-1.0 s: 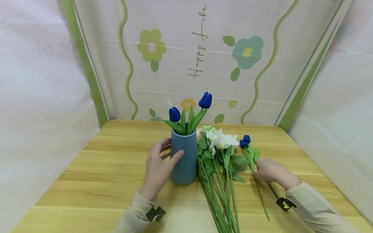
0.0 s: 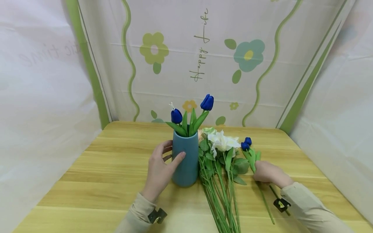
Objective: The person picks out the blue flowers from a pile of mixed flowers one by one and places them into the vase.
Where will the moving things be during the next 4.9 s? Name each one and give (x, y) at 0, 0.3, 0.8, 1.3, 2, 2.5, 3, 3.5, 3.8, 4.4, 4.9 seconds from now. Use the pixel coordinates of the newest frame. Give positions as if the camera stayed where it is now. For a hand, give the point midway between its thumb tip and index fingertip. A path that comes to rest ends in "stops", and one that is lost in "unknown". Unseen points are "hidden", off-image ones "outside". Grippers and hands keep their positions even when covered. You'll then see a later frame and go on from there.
blue tulip: (254, 170) (253, 170) (253, 170) (254, 166) (252, 158) (249, 158) (249, 159) (238, 164) (230, 169) (223, 171) (222, 171)
left hand: (179, 148) (179, 148) (179, 148) (179, 148) (179, 148) (179, 148) (176, 147) (195, 163) (206, 173) (213, 182) (214, 185)

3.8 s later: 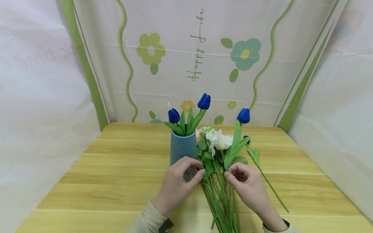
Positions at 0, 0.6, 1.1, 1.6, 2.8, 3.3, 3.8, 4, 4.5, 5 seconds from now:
blue tulip: (227, 166) (220, 168) (219, 168) (220, 166) (220, 162) (225, 136) (245, 115) (246, 112) (243, 116) (242, 107)
left hand: (204, 172) (211, 181) (212, 184) (212, 183) (212, 181) (208, 153) (222, 129) (221, 127) (218, 130) (217, 122)
right hand: (226, 176) (218, 181) (216, 182) (216, 182) (217, 178) (217, 183) (215, 185) stops

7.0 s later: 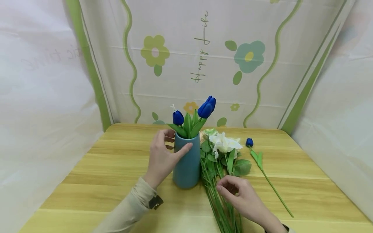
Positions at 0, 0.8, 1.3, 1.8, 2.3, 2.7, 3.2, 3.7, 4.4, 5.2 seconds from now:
blue tulip: (262, 168) (262, 168) (262, 168) (262, 168) (262, 167) (259, 168) (256, 166) (256, 165) (258, 160) (257, 157)
left hand: (183, 140) (182, 145) (181, 148) stops
right hand: (218, 190) (234, 181) (259, 165) (270, 172) (267, 175) (263, 175) (260, 176) (258, 174) (261, 169) (256, 166)

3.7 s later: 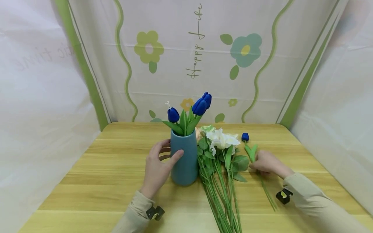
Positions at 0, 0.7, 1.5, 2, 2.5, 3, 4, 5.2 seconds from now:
blue tulip: (254, 162) (256, 157) (253, 153) (245, 155) (228, 163) (219, 166) (237, 138) (239, 112)
left hand: (177, 146) (176, 146) (175, 147) (194, 162) (212, 178) (220, 190) (213, 152) (213, 124)
right hand: (257, 170) (259, 165) (253, 163) (242, 166) (227, 173) (218, 180) (228, 174) (226, 175)

